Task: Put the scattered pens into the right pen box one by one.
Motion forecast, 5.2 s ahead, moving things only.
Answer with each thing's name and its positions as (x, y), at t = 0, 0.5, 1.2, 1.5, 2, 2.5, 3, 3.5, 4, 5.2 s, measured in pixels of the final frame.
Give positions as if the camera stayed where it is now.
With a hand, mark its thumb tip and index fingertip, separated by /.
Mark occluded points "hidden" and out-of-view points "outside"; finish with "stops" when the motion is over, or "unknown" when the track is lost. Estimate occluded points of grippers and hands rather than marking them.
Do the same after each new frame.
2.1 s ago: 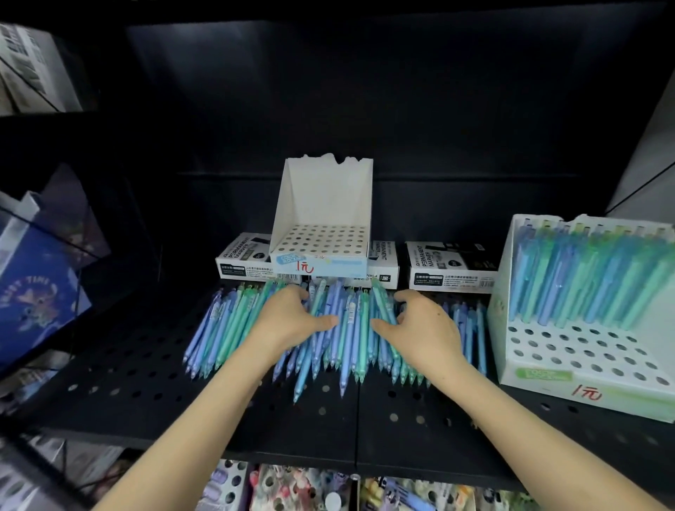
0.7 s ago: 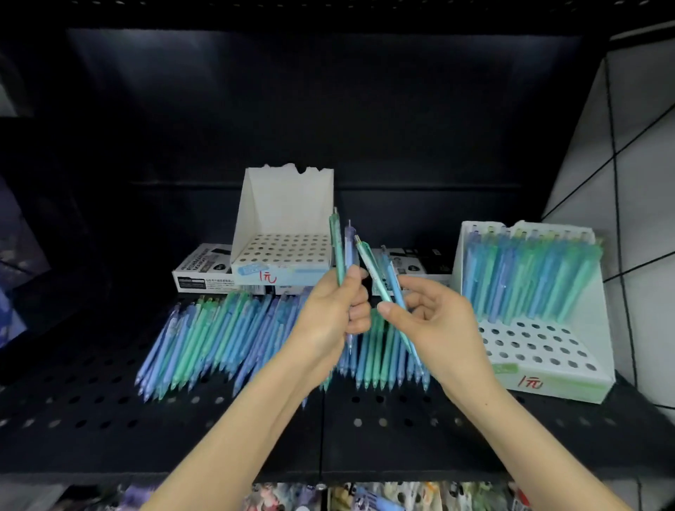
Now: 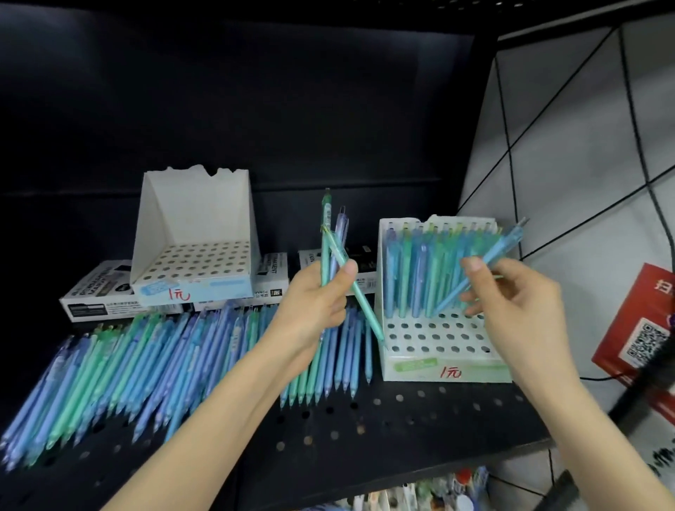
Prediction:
blue pen: (480, 268) (460, 275) (453, 275) (450, 275) stops
green pen: (354, 284) (364, 291) (377, 295) (403, 275) (486, 263) (466, 276) stops
purple pen: (336, 258) (348, 261) (364, 260) (366, 260) (366, 256) (366, 258) (398, 268) (514, 260) (483, 280) (476, 276)
green pen: (325, 253) (337, 256) (356, 250) (358, 246) (356, 245) (354, 250) (384, 260) (354, 258) (374, 263) (506, 269)
left hand: (353, 263)/(340, 282) (363, 268)/(352, 287) (385, 275)/(377, 291) (385, 272)/(382, 285) (366, 263)/(384, 260) (365, 266)/(373, 269) (390, 282)/(395, 289) (357, 270)/(368, 275) (356, 277)/(375, 286) (395, 333)/(382, 255)
right hand: (470, 257)/(459, 276) (448, 271)/(458, 279) (383, 247)/(386, 255) (401, 228)/(405, 241) (496, 229)/(500, 238) (473, 243)/(477, 252) (419, 253)/(419, 251) (536, 225)/(533, 228) (490, 247)/(491, 249) (522, 236)/(517, 237)

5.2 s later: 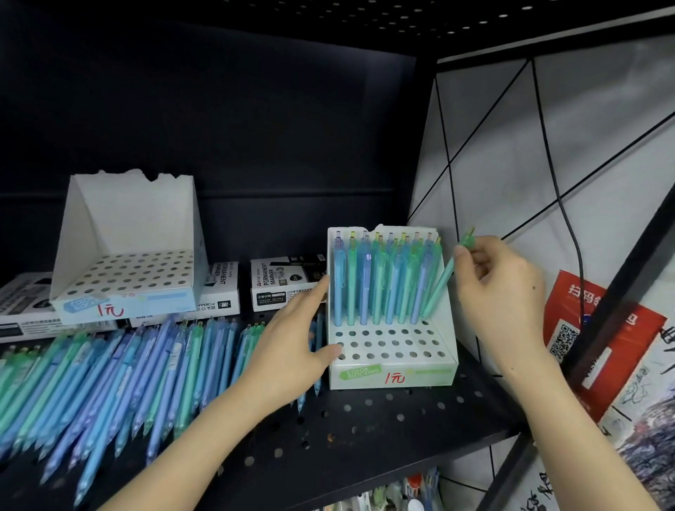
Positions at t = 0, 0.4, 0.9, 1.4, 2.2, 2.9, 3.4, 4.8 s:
green pen: (446, 276) (439, 282) (430, 285) stops
green pen: hidden hidden hidden hidden hidden (223, 359) (348, 281) hidden
purple pen: hidden hidden hidden hidden hidden outside (126, 265) (302, 293)
purple pen: hidden hidden hidden hidden hidden outside (103, 285) (267, 298)
left hand: (344, 341)/(331, 264) (342, 342)/(330, 265) (340, 339)/(330, 267) (122, 360)/(119, 327) (9, 385)/outside outside (130, 270)/(160, 278) (294, 297)/(301, 311)
right hand: (459, 245)/(456, 246) (449, 254)/(450, 254) (439, 268)/(444, 254) (207, 352)/(218, 322) (148, 356)/(179, 312) (195, 324)/(205, 308) (354, 249)/(350, 254) (302, 268)/(303, 274)

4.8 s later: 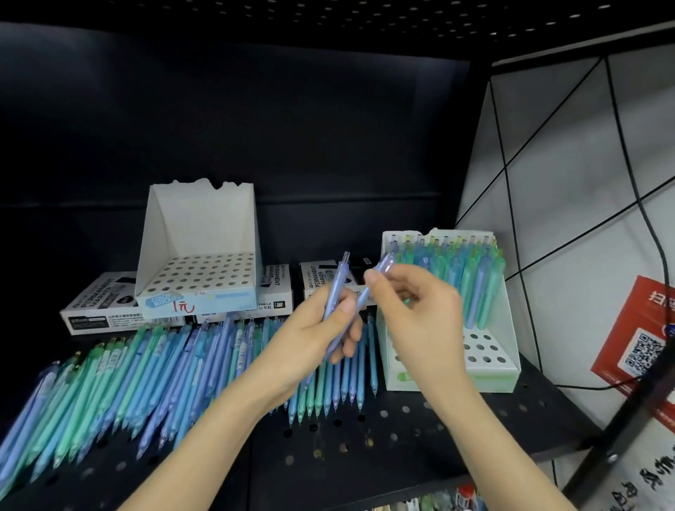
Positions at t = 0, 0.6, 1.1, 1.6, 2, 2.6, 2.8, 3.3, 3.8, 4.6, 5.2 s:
purple pen: (365, 295) (430, 284) (434, 283) (417, 299) (411, 297) stops
purple pen: (333, 298) (318, 295) (321, 287) (347, 298) (361, 309) (468, 292) (444, 298) (424, 298) stops
purple pen: hidden hidden hidden hidden hidden hidden hidden hidden hidden (251, 395) (264, 365)
left hand: (358, 298)/(363, 312) (339, 295)/(348, 297) (323, 284)/(328, 291) (352, 304)/(351, 300) (368, 314)/(367, 307) (399, 349)/(386, 280) (401, 357)/(385, 281) (395, 356)/(384, 288) (134, 368)/(123, 341) (81, 389)/(53, 372) (55, 371)/(55, 386)
right hand: (367, 270)/(366, 277) (440, 260)/(432, 256) (442, 256)/(439, 256) (416, 273)/(428, 266) (411, 280)/(419, 273) (492, 256)/(488, 260) (458, 262)/(456, 264) (434, 284)/(441, 270) (230, 353)/(245, 323) (226, 351)/(241, 322) (252, 326)/(254, 315)

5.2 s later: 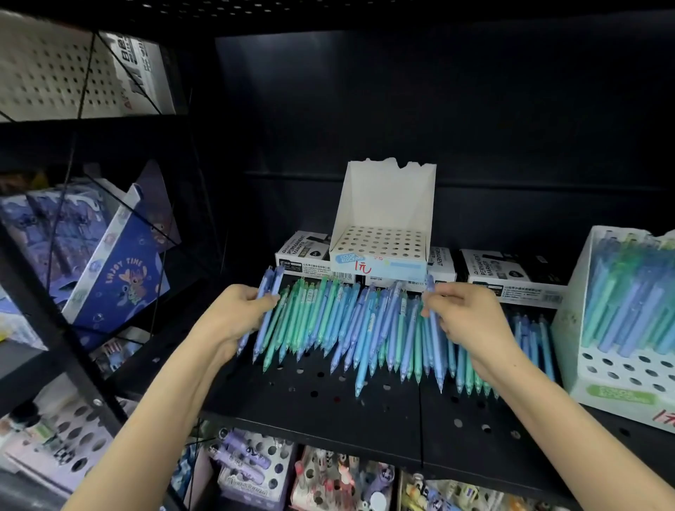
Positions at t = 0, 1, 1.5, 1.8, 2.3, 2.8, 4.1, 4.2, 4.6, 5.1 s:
purple pen: (435, 333) outside (665, 317) stops
purple pen: (269, 310) (561, 244) (581, 264) (598, 276) outside outside outside stops
purple pen: (255, 308) (541, 244) (554, 263) (571, 272) (578, 284) (569, 289) outside outside outside outside
left hand: (278, 294)/(277, 304) (564, 240)/(592, 235) (576, 270)/(594, 263) (594, 286)/(615, 273) (602, 290)/(634, 276) (602, 285)/(617, 286) (604, 354)/(592, 271) (597, 363)/(591, 271) stops
right hand: (424, 296)/(423, 288) outside (673, 294)/(668, 294) outside outside outside outside outside outside outside

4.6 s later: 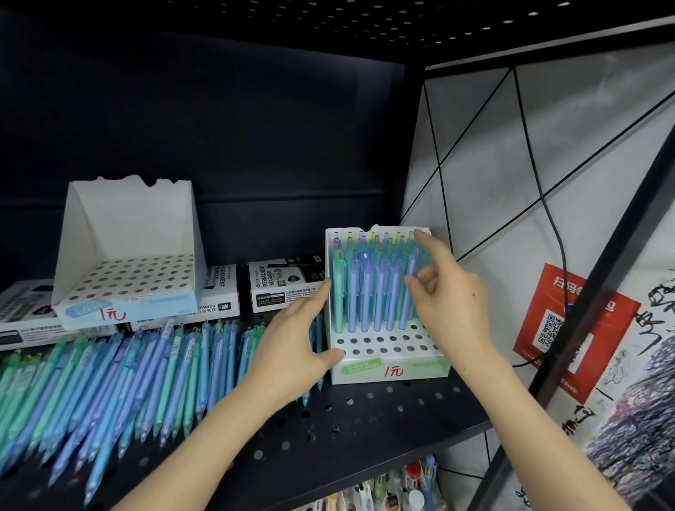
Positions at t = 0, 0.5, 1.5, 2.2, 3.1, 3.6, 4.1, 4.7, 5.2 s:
blue pen: hidden hidden hidden (230, 382) (411, 268) (428, 289) (424, 290) stops
blue pen: hidden hidden hidden (112, 426) (239, 255) (328, 260) (355, 282) (466, 281) (437, 291)
blue pen: hidden hidden hidden (93, 456) (227, 275) (299, 273) (319, 290) (307, 289) (317, 298)
left hand: (346, 346)/(330, 268) (344, 347)/(330, 269) (175, 374)/(131, 328) (151, 348)/(127, 333) (242, 239)/(265, 238) (319, 260)/(325, 267) (351, 278)/(353, 283) (333, 266)/(345, 255) (343, 290)/(349, 288)
right hand: (408, 277)/(410, 230) (411, 291)/(424, 237) (188, 358)/(225, 304) (200, 349)/(227, 312) (428, 233)/(418, 241) (433, 260)/(435, 258) (374, 268)/(372, 264) (479, 247)/(481, 255) (430, 263)/(441, 277)

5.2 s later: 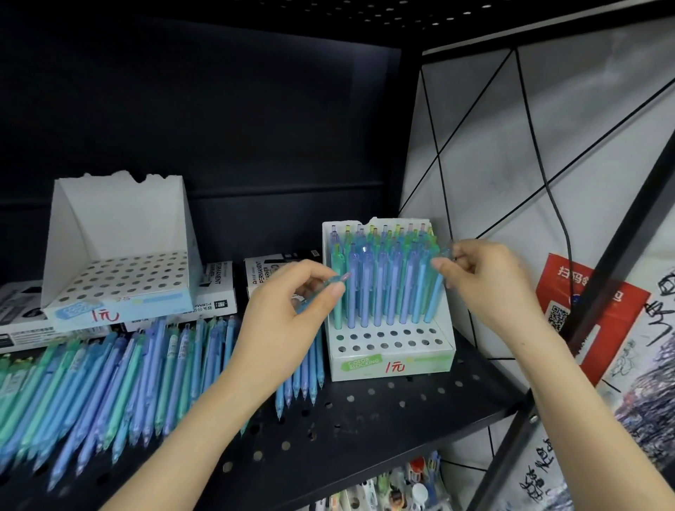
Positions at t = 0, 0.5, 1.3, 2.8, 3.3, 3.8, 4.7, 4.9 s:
blue pen: (314, 295) (342, 306) (461, 283) (438, 295) stops
pair of green pens: hidden hidden hidden hidden hidden outside outside (25, 373)
pair of purple pens: hidden hidden hidden hidden hidden (192, 377) (199, 380) (208, 363)
left hand: (341, 285)/(347, 283) (358, 307)/(373, 280) (359, 354)/(328, 261) (138, 366)/(125, 334) (27, 398)/outside (16, 402)/outside outside (29, 335)/(48, 336)
right hand: (430, 256)/(442, 269) (359, 287)/(364, 291) (485, 238)/(483, 225) (221, 367)/(232, 328) (116, 377)/(171, 324) (156, 362)/(178, 326) (179, 385)/(177, 388) (195, 366)/(189, 374)

